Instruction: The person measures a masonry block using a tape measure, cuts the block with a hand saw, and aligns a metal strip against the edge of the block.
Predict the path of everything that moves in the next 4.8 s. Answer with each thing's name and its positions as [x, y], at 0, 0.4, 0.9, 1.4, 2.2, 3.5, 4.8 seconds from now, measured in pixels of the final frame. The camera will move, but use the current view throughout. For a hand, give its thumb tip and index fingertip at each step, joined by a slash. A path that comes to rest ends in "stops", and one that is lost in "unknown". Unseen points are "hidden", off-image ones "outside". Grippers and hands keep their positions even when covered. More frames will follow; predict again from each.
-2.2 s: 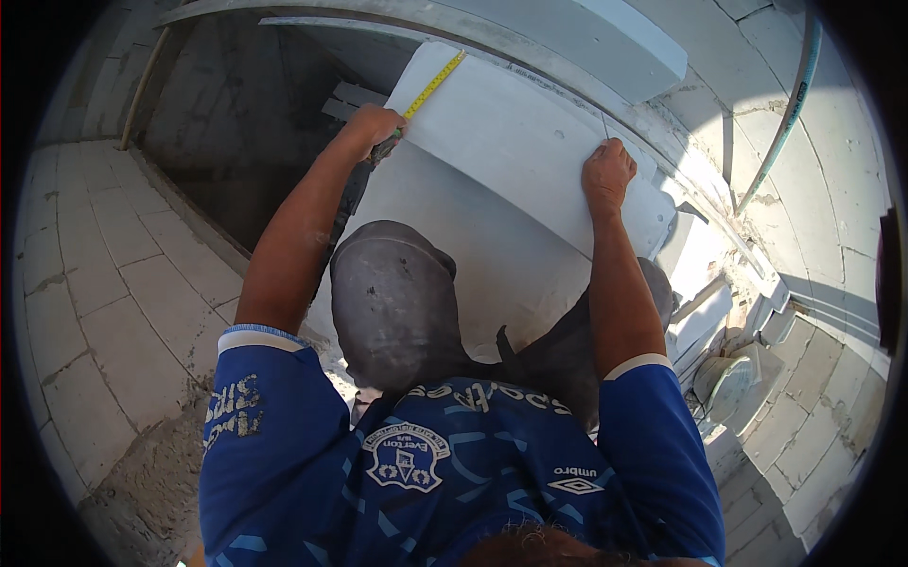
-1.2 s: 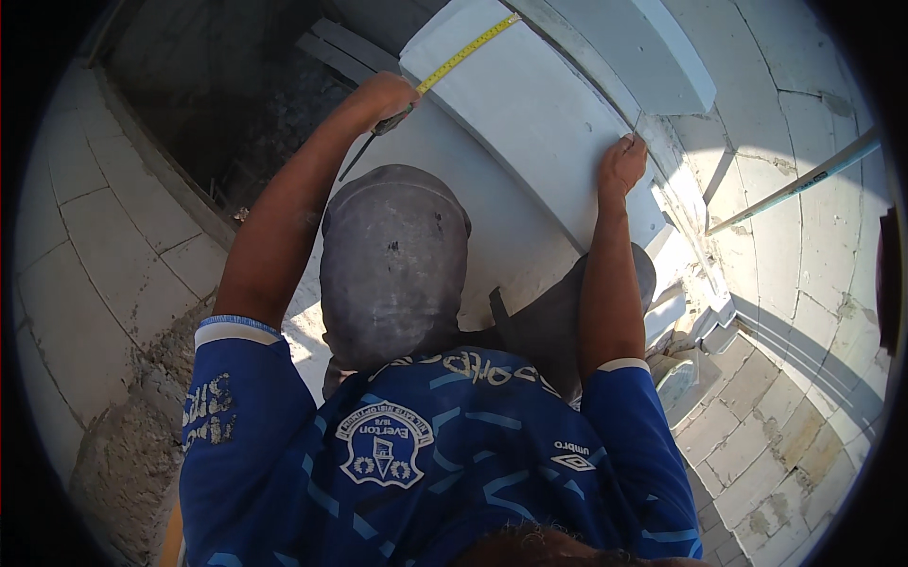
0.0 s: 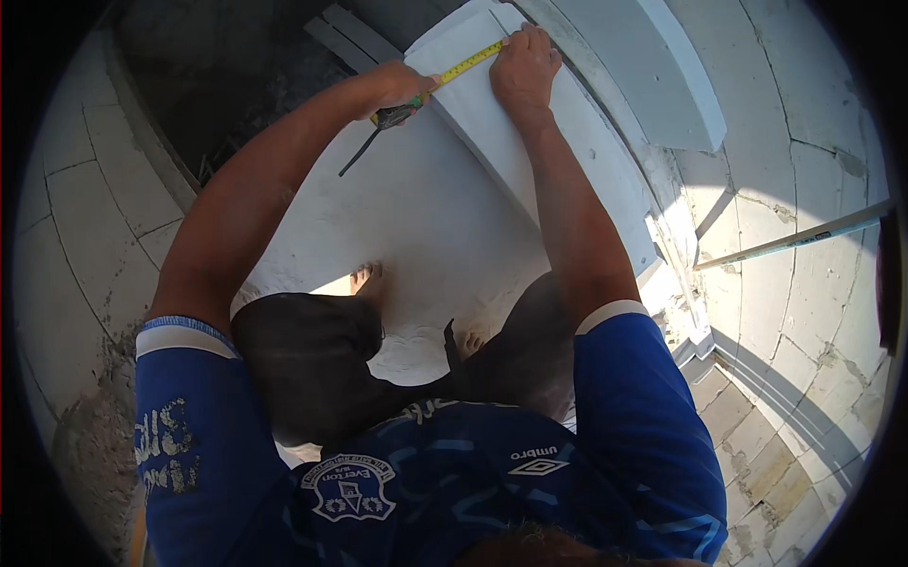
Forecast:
thin metal nail: [499, 23] [516, 23] [526, 17] [536, 15] [544, 20] [496, 43] hidden
right hand: [504, 44]/[510, 37] [518, 34]/[523, 26] [544, 26]/[540, 29] [537, 20]/[537, 27] [541, 24]/[545, 26] [518, 32]/[513, 35] [467, 69]/[463, 67]

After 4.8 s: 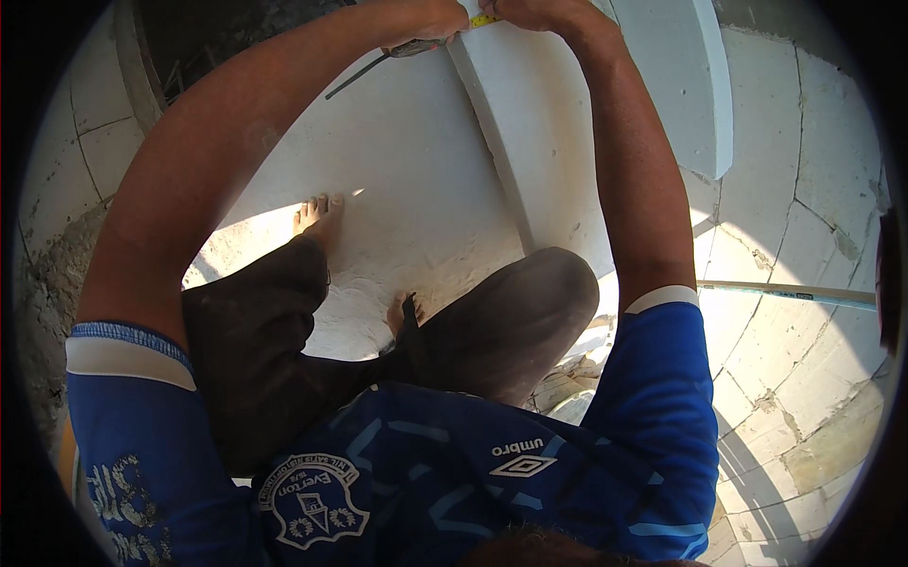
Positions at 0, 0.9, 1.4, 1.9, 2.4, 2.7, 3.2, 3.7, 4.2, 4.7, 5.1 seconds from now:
green and black tape measure with yellow blade: [417, 45] [414, 46] [415, 46] [409, 44] [426, 36] [472, 127] [480, 165] [456, 139] [466, 163] stops
thin metal nail: hidden hidden hidden hidden [653, 164] [639, 207] [622, 178] [594, 136] hidden hidden hidden
left hand: [448, 26]/[429, 29] [456, 20]/[434, 20] [464, 23]/[452, 17] [452, 27]/[429, 28] [471, 22]/[435, 34] [516, 118]/[479, 127] [512, 157]/[486, 170] [487, 134]/[455, 131] [505, 146]/[466, 151] [499, 145]/[467, 141] [515, 153]/[473, 147]
right hand: [495, 9]/[491, 7] [493, 3]/[493, 3] outside outside [653, 169]/[651, 173] [634, 212]/[631, 218] [627, 205]/[626, 210] [598, 143]/[586, 134] [547, 128]/[547, 128] [534, 123]/[536, 125] [535, 124]/[537, 126]

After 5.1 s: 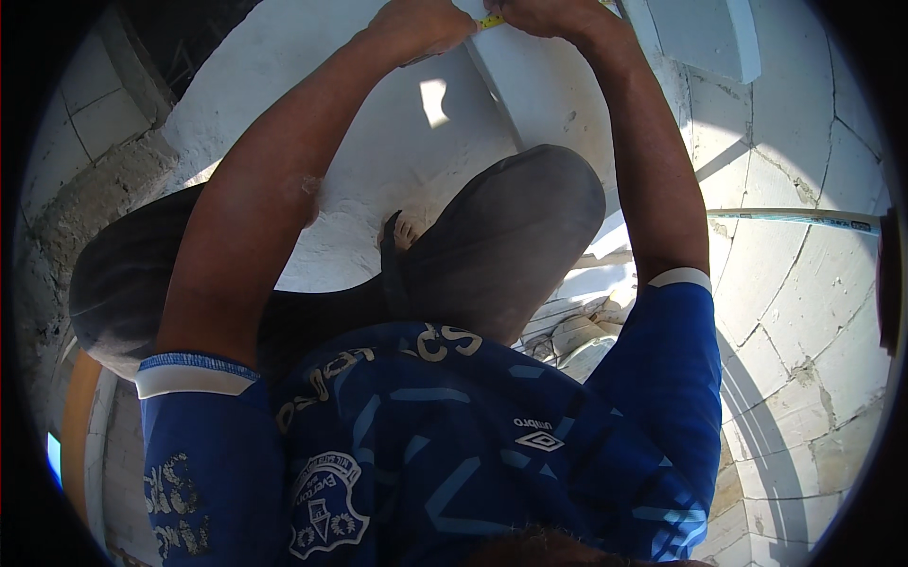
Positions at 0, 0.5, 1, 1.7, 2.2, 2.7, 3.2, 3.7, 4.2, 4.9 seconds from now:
green and black tape measure with yellow blade: [436, 47] [430, 56] [439, 54] [505, 114] [557, 195] [564, 213] [547, 210] [532, 208] stops
thin metal nail: hidden hidden hidden [662, 121] [671, 134] [673, 128] [643, 143] [603, 166] [585, 151] [581, 149]
left hand: [483, 29]/[438, 33] [484, 26]/[447, 29] [474, 30]/[442, 31] [492, 77]/[475, 93] [539, 162]/[516, 170] [546, 163]/[529, 172] [533, 168]/[510, 173] stops
right hand: [510, 4]/[514, 9] [500, 7]/[505, 7] outside [662, 113]/[661, 120] [668, 129]/[660, 127] [677, 122]/[667, 123] [674, 127]/[667, 121] [603, 171]/[593, 161] [589, 158]/[580, 153] [589, 154]/[579, 151]

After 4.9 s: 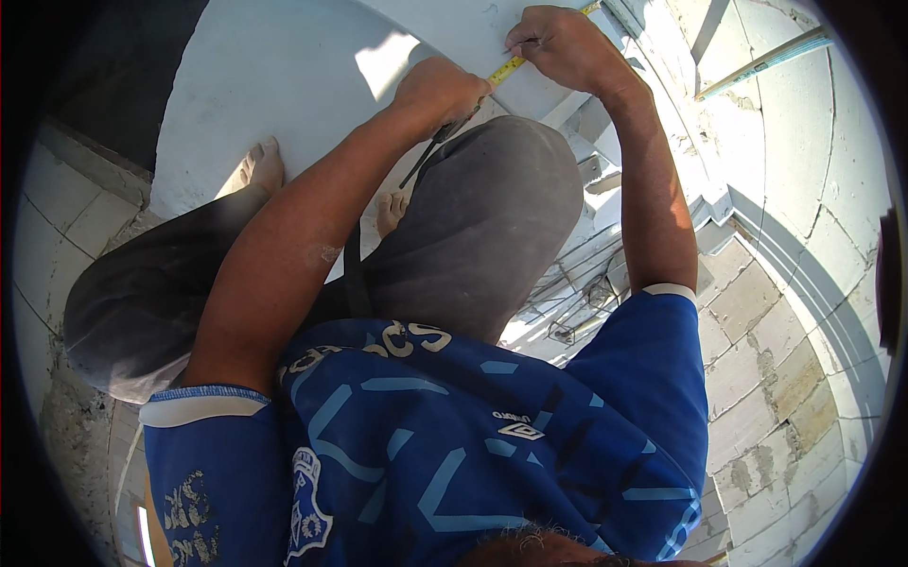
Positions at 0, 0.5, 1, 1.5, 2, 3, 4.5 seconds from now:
green and black tape measure with yellow blade: [460, 116] [457, 121] [456, 122] [456, 123] [327, 106] stops
thin metal nail: [522, 44] [507, 58] hidden hidden hidden hidden hidden
left hand: [487, 88]/[468, 109] [487, 90]/[465, 110] [488, 90]/[463, 108] [490, 88]/[469, 113] outside/[336, 12] outside unknown
right hand: [533, 45]/[521, 47] [519, 55]/[521, 60] [521, 57]/[518, 59] [492, 52]/[491, 49] [639, 66]/[633, 68] [661, 18]/[662, 19] [714, 62]/[725, 63]

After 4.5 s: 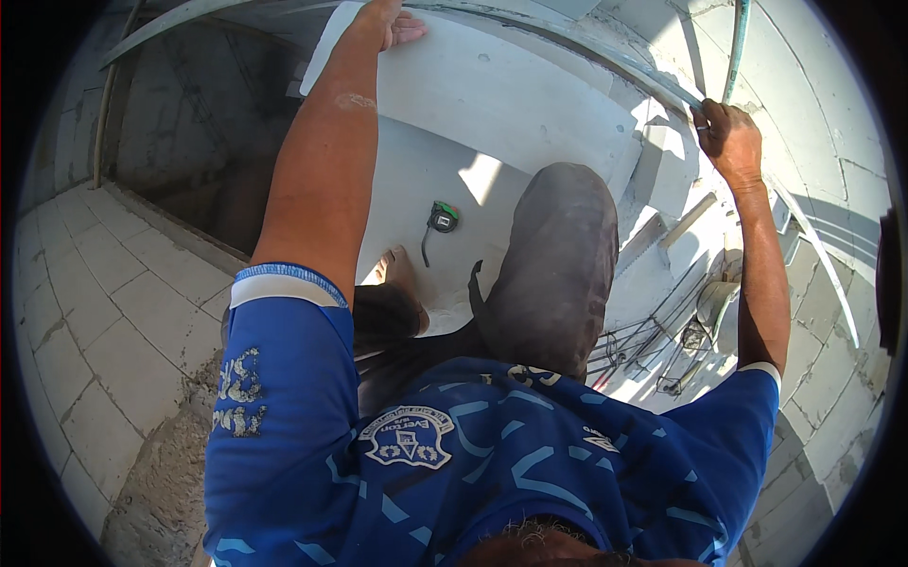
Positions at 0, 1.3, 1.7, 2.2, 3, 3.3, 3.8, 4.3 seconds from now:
long silver metal strip: [553, 33] [452, 83] [422, 124] [434, 125] [487, 155] [488, 152] [450, 131] [446, 130]
left hand: outside/[406, 13] [258, 45]/[285, 45] [278, 84]/[290, 84] [319, 88]/[312, 87] [300, 88]/[299, 88] [302, 87]/[302, 88] [319, 85]/[319, 84] [317, 86]/[317, 86]
right hand: [700, 113]/[708, 109] [651, 195]/[660, 160] [609, 228]/[619, 208] [605, 229]/[619, 210] [594, 228]/[610, 208] [597, 225]/[613, 204] [605, 229]/[618, 209] [604, 227]/[616, 208]

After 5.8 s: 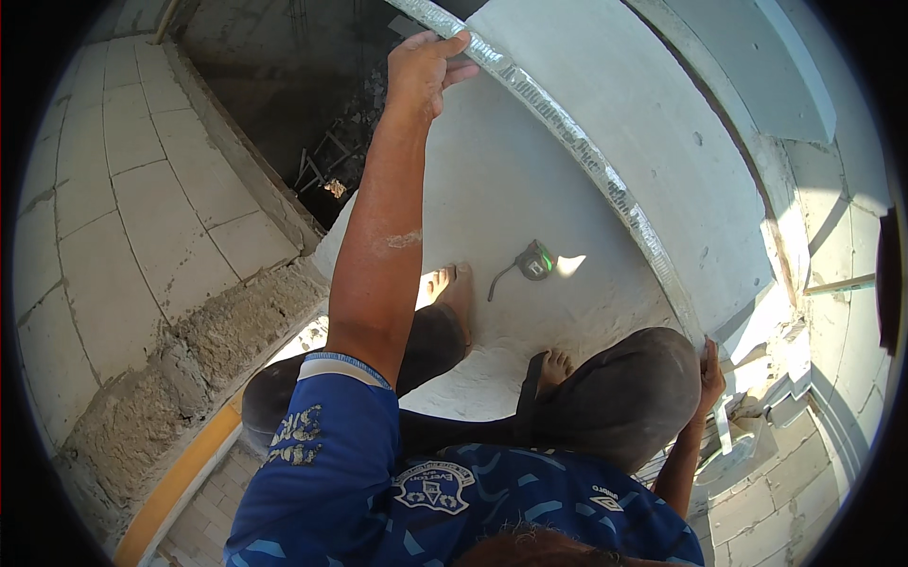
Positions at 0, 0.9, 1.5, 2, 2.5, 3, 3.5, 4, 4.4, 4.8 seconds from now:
long silver metal strip: [575, 139] [580, 155] [587, 172] [600, 198] [612, 218] [615, 218] [615, 218] [618, 218] [607, 190] [593, 176]
left hand: [463, 35]/[453, 35] [454, 34]/[445, 32] [444, 31]/[440, 28] [426, 28]/[417, 26] [429, 30]/[401, 27] [431, 30]/[397, 16] [430, 31]/[405, 19] [435, 31]/[410, 19] [462, 36]/[440, 28] [508, 83]/[436, 37]

